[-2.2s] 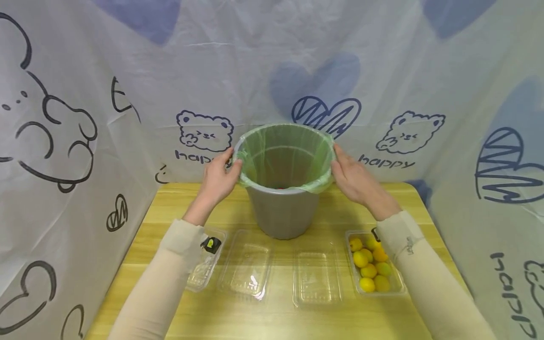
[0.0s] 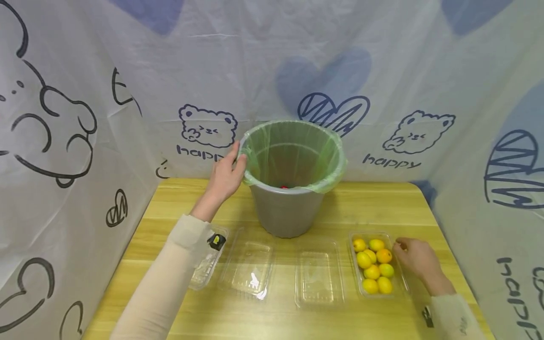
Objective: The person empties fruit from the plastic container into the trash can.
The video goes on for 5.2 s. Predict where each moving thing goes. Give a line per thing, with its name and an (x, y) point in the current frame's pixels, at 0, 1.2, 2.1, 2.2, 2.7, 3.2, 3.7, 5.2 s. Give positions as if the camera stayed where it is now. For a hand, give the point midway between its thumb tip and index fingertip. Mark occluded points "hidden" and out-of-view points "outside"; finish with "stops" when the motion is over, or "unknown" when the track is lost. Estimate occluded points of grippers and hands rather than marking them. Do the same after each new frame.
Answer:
clear plastic container: (377, 265) (377, 264) (382, 231) (383, 227) (386, 202) (379, 172) (364, 147) (313, 126)
bunch of small yellow citrus fruits: (374, 265) (374, 264) (379, 230) (379, 226) (382, 200) (377, 171) (360, 148) (314, 124)
right hand: (387, 239) (383, 244) (390, 216) (391, 211) (394, 186) (390, 157) (376, 133) (329, 114)

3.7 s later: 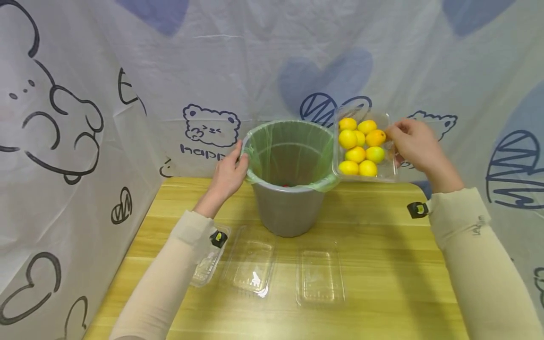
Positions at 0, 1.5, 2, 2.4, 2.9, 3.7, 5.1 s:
clear plastic container: (365, 146) (314, 125) (313, 122) (313, 120) (314, 117) (314, 114) (373, 123)
bunch of small yellow citrus fruits: (361, 147) (316, 124) (314, 120) (312, 140) (304, 152) (290, 183) (290, 183)
right hand: (377, 133) (331, 114) (330, 113) (331, 111) (332, 110) (332, 107) (391, 114)

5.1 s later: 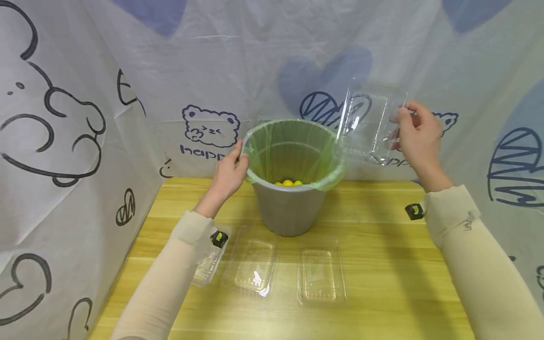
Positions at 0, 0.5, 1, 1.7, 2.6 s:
clear plastic container: (371, 122) (388, 146) (388, 183) (386, 227) hidden
right hand: (390, 112) (406, 138) (402, 169) (395, 210) unknown

